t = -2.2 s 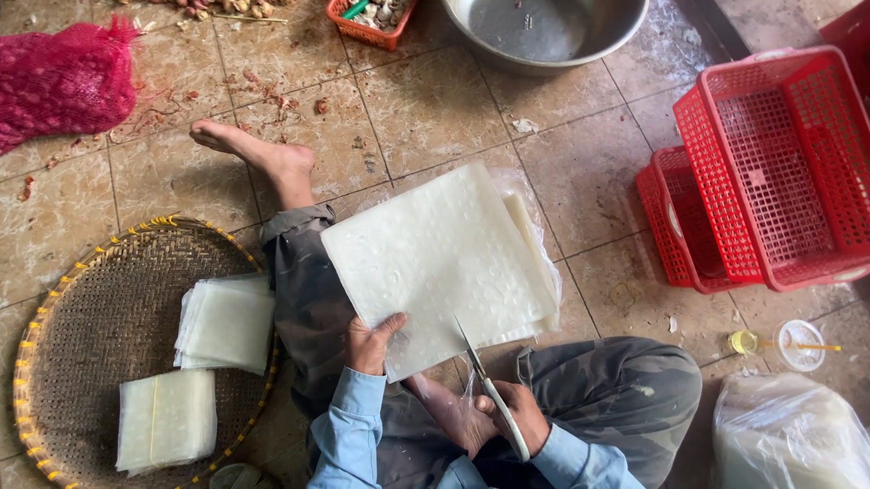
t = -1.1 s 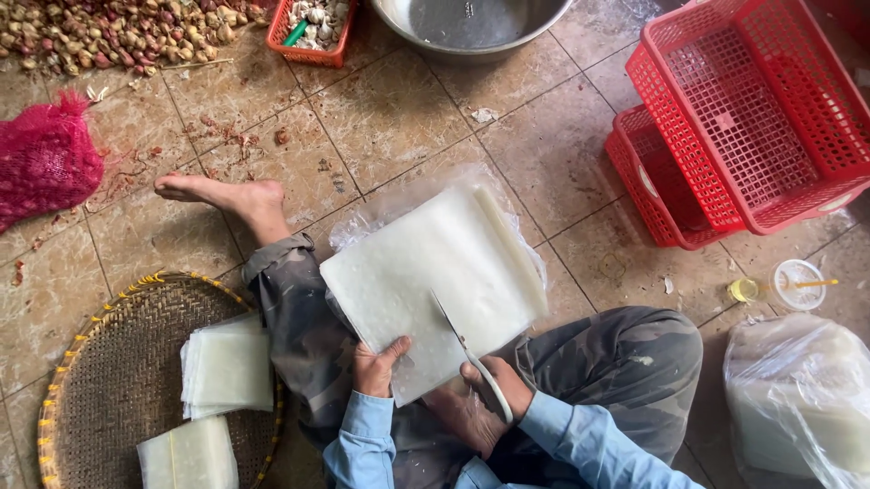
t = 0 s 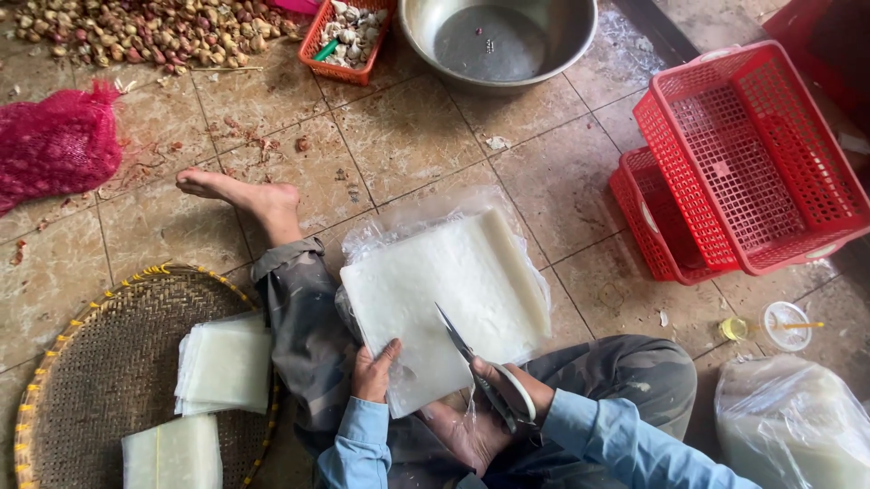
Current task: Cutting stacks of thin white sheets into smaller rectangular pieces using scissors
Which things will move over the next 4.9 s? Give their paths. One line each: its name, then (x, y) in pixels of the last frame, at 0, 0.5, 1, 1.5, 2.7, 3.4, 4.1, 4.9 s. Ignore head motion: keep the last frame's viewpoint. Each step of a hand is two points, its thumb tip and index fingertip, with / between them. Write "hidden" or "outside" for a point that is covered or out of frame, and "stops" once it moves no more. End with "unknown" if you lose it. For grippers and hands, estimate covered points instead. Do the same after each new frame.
large metal scissors: (477, 364) (473, 353) (470, 360) (459, 343) (451, 304) (493, 307) (539, 359) (480, 384)
stack of thin white sheets: (438, 311) (442, 315) (449, 324) (445, 322) (429, 336) (431, 326) (407, 309) (429, 318)
left hand: (395, 345)/(392, 335) (404, 350)/(403, 339) (406, 353)/(405, 343) (404, 353)/(402, 342) (407, 358)/(406, 343) (402, 416)/(398, 415) (379, 350)/(370, 335) (396, 357)/(386, 340)
right hand: (478, 360)/(477, 398) (470, 348)/(453, 366) (466, 363)/(458, 388) (454, 343)/(452, 368) (444, 305)/(458, 337) (460, 336)/(464, 318) (534, 389)/(537, 390) (478, 407)/(482, 406)

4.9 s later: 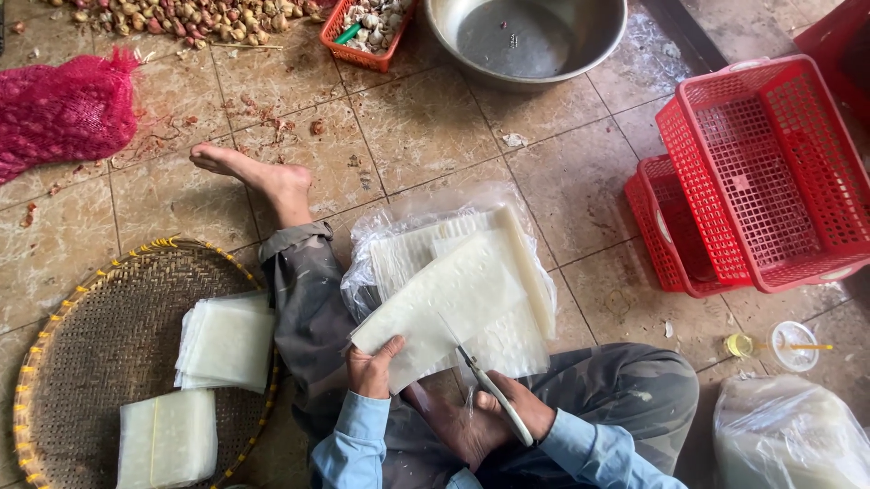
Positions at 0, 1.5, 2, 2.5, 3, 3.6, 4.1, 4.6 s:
large metal scissors: (481, 376) (453, 351) (444, 340) (474, 351) (482, 280) (485, 294) (497, 288) (548, 279)
stack of thin white sheets: (435, 307) (425, 326) (414, 329) (381, 339) (454, 299) (441, 300) (217, 366) (231, 342)
small stack of thin white sheets: hidden hidden hidden (464, 304) (468, 294) (443, 300) (210, 374) hidden
left hand: (400, 343)/(391, 326) (400, 351)/(393, 332) (395, 352)/(389, 336) (379, 347)/(376, 340) (468, 309)/(438, 298) (450, 312)/(432, 300) (206, 388)/(189, 399) (227, 373)/(163, 400)
right hand: (478, 399)/(481, 399) (446, 360)/(460, 389) (442, 341)/(449, 375) (467, 375)/(475, 380) (493, 306)/(502, 293) (495, 318)/(498, 303) (493, 313)/(516, 301) (534, 306)/(552, 293)

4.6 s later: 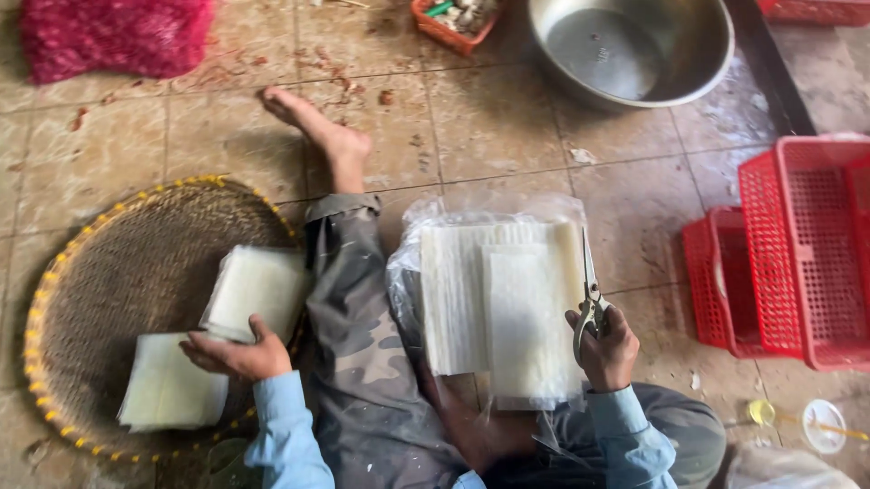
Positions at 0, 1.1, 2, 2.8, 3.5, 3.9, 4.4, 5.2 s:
large metal scissors: (591, 295) (584, 344) (536, 319) (609, 316) (596, 303) (593, 291) (551, 393) (502, 374)
long stack of thin white sheets: (526, 323) (540, 326) (497, 302) (521, 301) (516, 303) (511, 288) (472, 283) (489, 288)
left hand: (254, 320)/(191, 334) (507, 358)/(493, 330) (461, 305)/(447, 286) (452, 309)/(443, 302) (459, 313)/(443, 311) (446, 304)/(431, 302) (422, 304)/(410, 290) (434, 315)/(421, 299)
right hand: (571, 318)/(592, 310) (568, 370)/(593, 362) (569, 321)/(572, 319) (571, 311)/(596, 295) (562, 300)/(580, 304) (565, 291)/(582, 292) (552, 423)/(535, 419) (493, 391)/(499, 408)

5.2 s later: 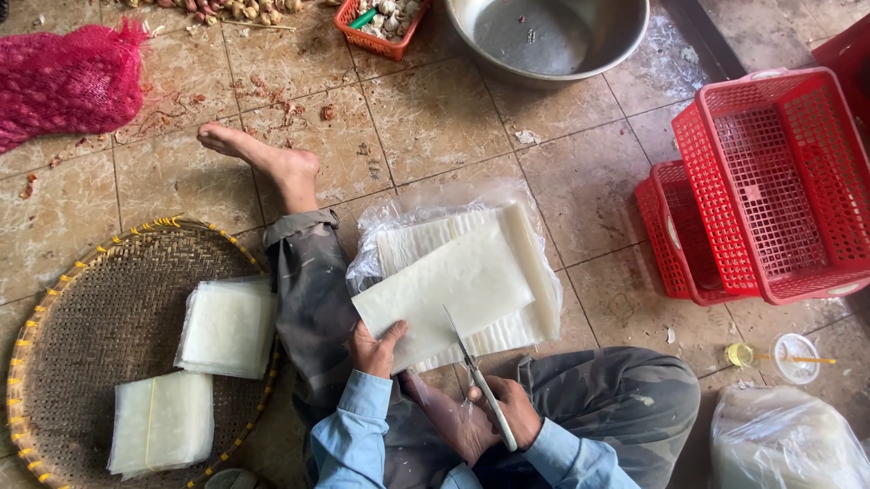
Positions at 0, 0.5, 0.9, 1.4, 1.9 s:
large metal scissors: (476, 375) (470, 368) (463, 350) (454, 340) (448, 335)
long stack of thin white sheets: (443, 293) (447, 308) (450, 316) (439, 315) (433, 318)
left hand: (403, 327)/(388, 313) (408, 336)/(392, 320) (410, 342)/(397, 328) (402, 344)/(392, 326) (395, 342)/(388, 329)
right hand: (468, 393)/(478, 409) (461, 384)/(468, 397) (459, 368)/(459, 381) (453, 349)/(452, 375) (447, 338)/(454, 374)

